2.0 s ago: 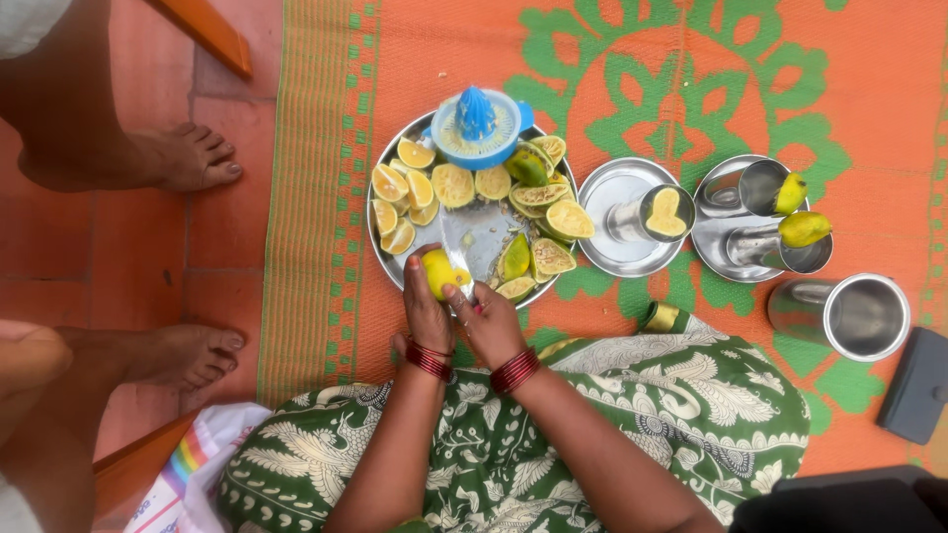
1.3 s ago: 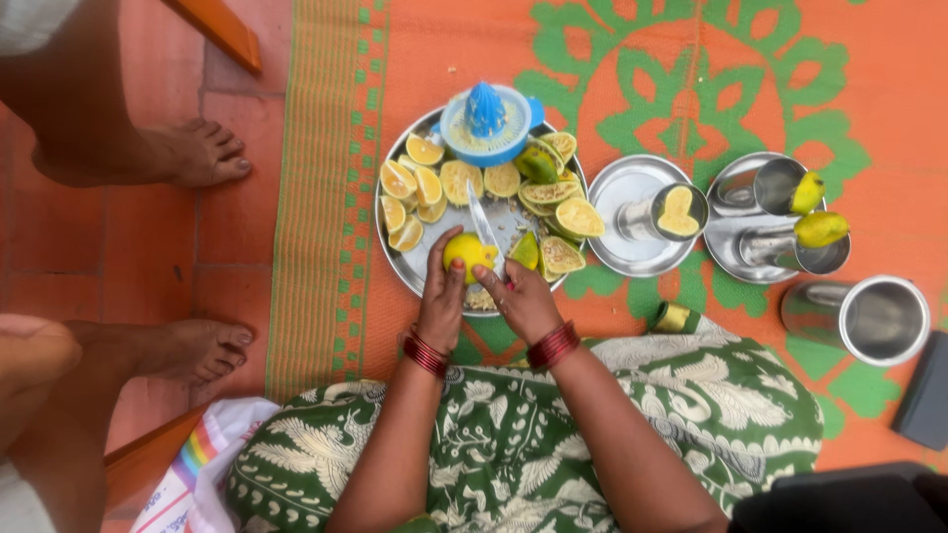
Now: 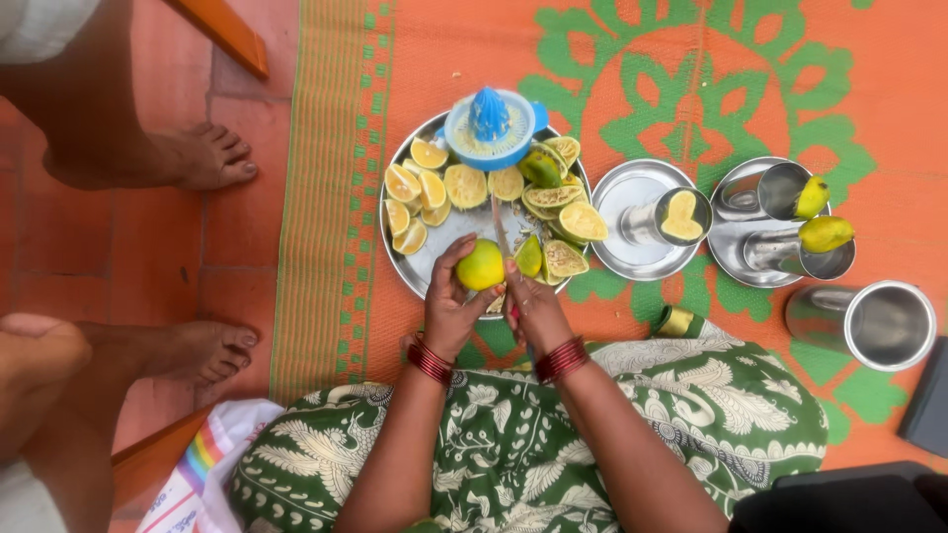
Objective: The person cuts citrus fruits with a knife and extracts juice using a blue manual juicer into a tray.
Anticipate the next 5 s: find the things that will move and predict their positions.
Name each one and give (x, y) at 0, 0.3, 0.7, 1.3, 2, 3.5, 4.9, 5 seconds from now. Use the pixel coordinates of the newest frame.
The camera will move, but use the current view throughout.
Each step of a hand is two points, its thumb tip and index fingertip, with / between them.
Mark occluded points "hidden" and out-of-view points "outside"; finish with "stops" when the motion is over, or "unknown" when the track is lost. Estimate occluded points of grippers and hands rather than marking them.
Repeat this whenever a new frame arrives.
kitchen knife: (504, 249) (523, 249) (580, 177) (580, 122) (556, 200) (484, 268) stops
yellow-green citrus fruit: (480, 265) (467, 253) (460, 260) (463, 267) (464, 260) (465, 257) (475, 256) (475, 257)
small citrus peel slice: hidden (531, 246) (589, 196) hidden hidden hidden hidden hidden
left hand: (499, 289)/(472, 244) (479, 273)/(457, 230) (482, 275)/(456, 236) (490, 280)/(452, 247) (486, 275)/(450, 242) (483, 285)/(443, 242) (485, 283)/(459, 238) (486, 283)/(459, 237)
right hand: (510, 262)/(512, 305) (531, 252)/(529, 292) (604, 191)/(591, 232) (577, 142)/(594, 160) (561, 219)/(558, 209) (497, 310)/(511, 298) stops

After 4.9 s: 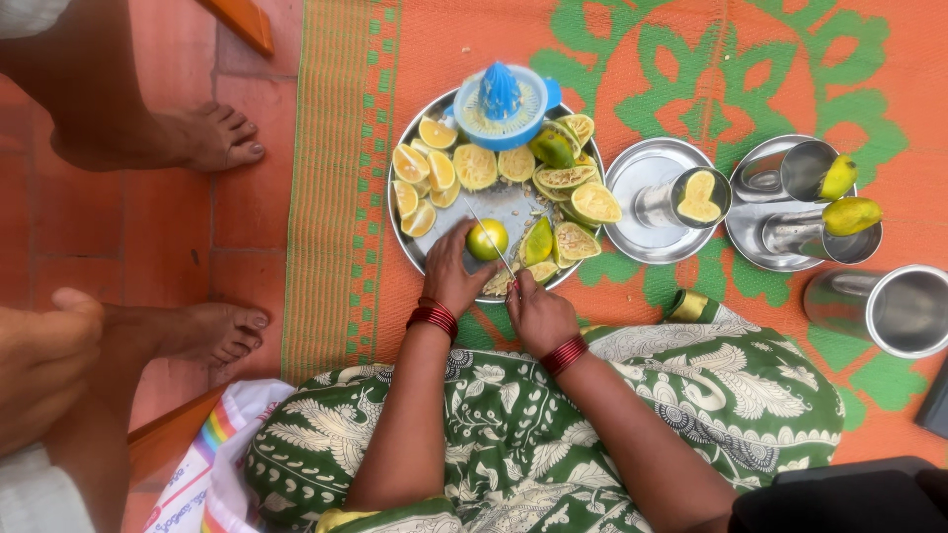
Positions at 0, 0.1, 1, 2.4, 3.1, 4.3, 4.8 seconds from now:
kitchen knife: (501, 256) (500, 256) (493, 233) (496, 234) (496, 235) (507, 268) (564, 300)
right hand: (510, 290)/(522, 279) (510, 289)/(522, 277) (503, 271)/(517, 267) (508, 273)/(520, 273) (508, 273)/(520, 275) (525, 307)/(537, 307) (589, 346)/(595, 334)

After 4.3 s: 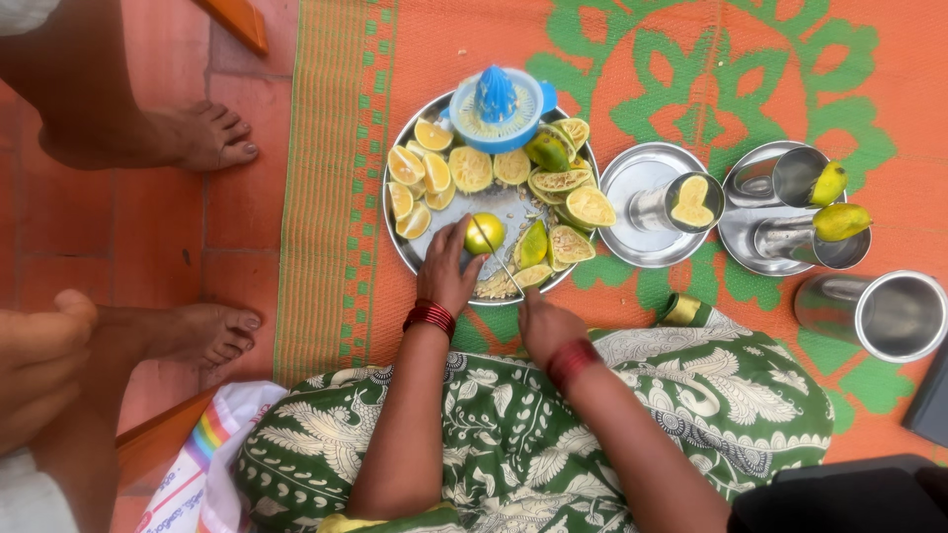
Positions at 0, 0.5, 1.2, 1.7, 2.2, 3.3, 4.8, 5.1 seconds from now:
kitchen knife: (504, 266) (562, 299) (896, 217) (908, 214) hidden (919, 359) (525, 248) (515, 249)
left hand: (484, 257)/(465, 211) (489, 260)/(464, 213) (476, 265)/(446, 224) (477, 264)/(444, 223) (480, 262)/(444, 220) (470, 267)/(437, 240) (503, 263)/(460, 223) (509, 255)/(468, 216)
right hand: (522, 306)/(533, 306) (588, 346)/(594, 333) (893, 248)/(894, 267) (904, 240)/(904, 257) (877, 253)/(875, 249) (930, 308)/(907, 307) (537, 287)/(549, 286) (531, 287)/(542, 280)

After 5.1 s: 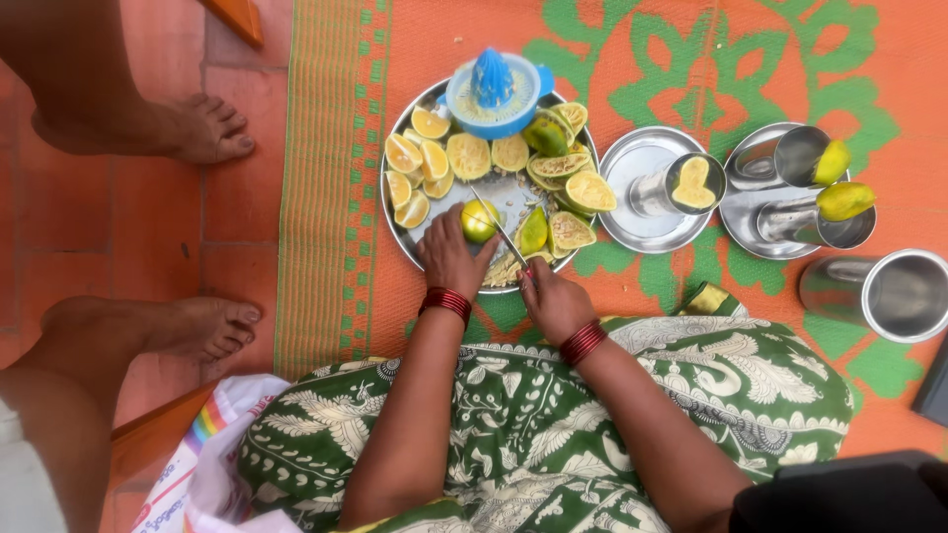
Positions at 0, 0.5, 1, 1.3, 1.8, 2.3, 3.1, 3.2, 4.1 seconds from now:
kitchen knife: (505, 237) (500, 241) (494, 243) (493, 246) (492, 252) (505, 256) (511, 261) (511, 258) (491, 250)
left hand: (500, 243)/(458, 205) (488, 252)/(464, 208) (489, 251)/(462, 211) (488, 252)/(462, 212) (483, 253)/(454, 215) stops
right hand: (521, 275)/(533, 269) (514, 273)/(526, 270) (509, 276)/(519, 272) (503, 269)/(513, 269) (513, 285)/(520, 281) (520, 290)/(530, 289) (528, 297)/(538, 291) (528, 294)/(538, 289) (509, 283)/(518, 280)

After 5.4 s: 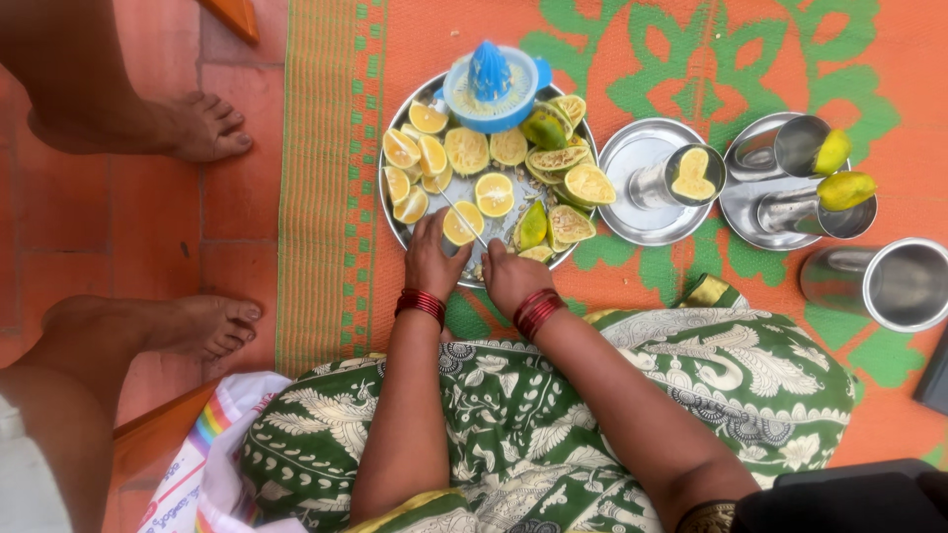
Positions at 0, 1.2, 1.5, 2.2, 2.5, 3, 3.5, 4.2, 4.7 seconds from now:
kitchen knife: (471, 230) (484, 242) (484, 245) (495, 251) (479, 242) (470, 234) (500, 261) (489, 263) (507, 256)
citrus wedge: hidden hidden hidden hidden hidden hidden (447, 230) (442, 224) (433, 216)
left hand: (469, 246)/(442, 208) (475, 249)/(448, 212) (473, 248)/(446, 212) (469, 246)/(443, 205) (469, 246)/(445, 207) (463, 246)/(447, 208) (459, 240)/(432, 208) (455, 238)/(429, 208) (449, 234)/(413, 196)
right hand: (483, 256)/(497, 258) (497, 272)/(509, 274) (499, 276)/(510, 277) (516, 293)/(528, 289) (491, 271)/(504, 272) (483, 263)/(494, 262) (519, 298)/(530, 291) (500, 286)/(513, 288) (529, 295)/(542, 291)

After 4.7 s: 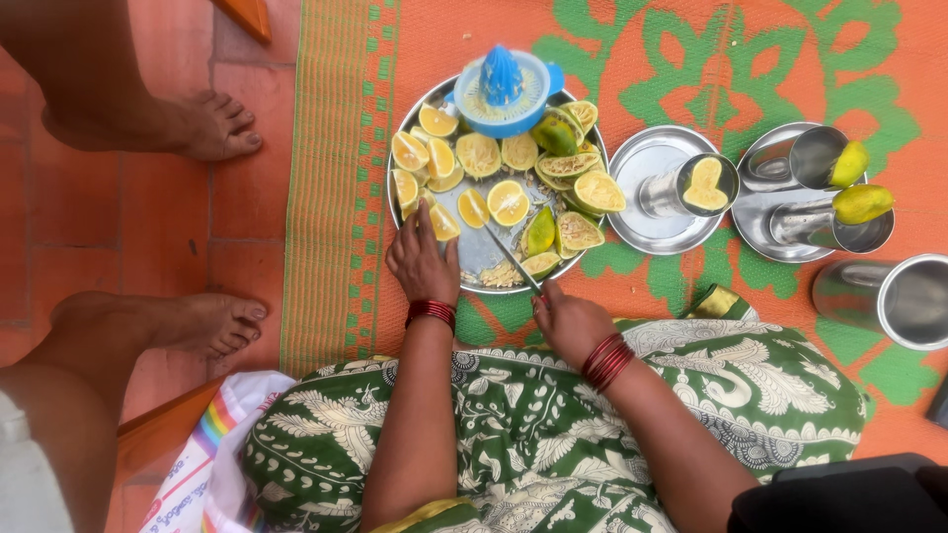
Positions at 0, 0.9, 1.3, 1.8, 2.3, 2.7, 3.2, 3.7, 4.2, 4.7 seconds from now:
kitchen knife: (514, 262) (553, 232) (559, 228) (547, 233) (531, 252) (513, 256) (505, 257) (501, 248) stops
citrus half: (508, 203) (508, 203) (514, 207) (499, 235) (494, 234) stops
citrus wedge: (472, 207) (463, 201) (450, 203) stops
left hand: (457, 239)/(422, 201) (477, 221)/(468, 188) (489, 223)/(514, 175) (512, 260)/(479, 208) (501, 260)/(469, 218) (500, 266)/(466, 223) (498, 264)/(469, 220) stops
right hand: (536, 301)/(548, 297) (565, 268)/(579, 265) (570, 262)/(582, 263) (560, 267)/(575, 270) (544, 287)/(556, 279) (528, 290)/(541, 286) (519, 287)/(531, 285) (517, 281)/(528, 281) (509, 274)/(522, 273) (505, 274)/(519, 273)

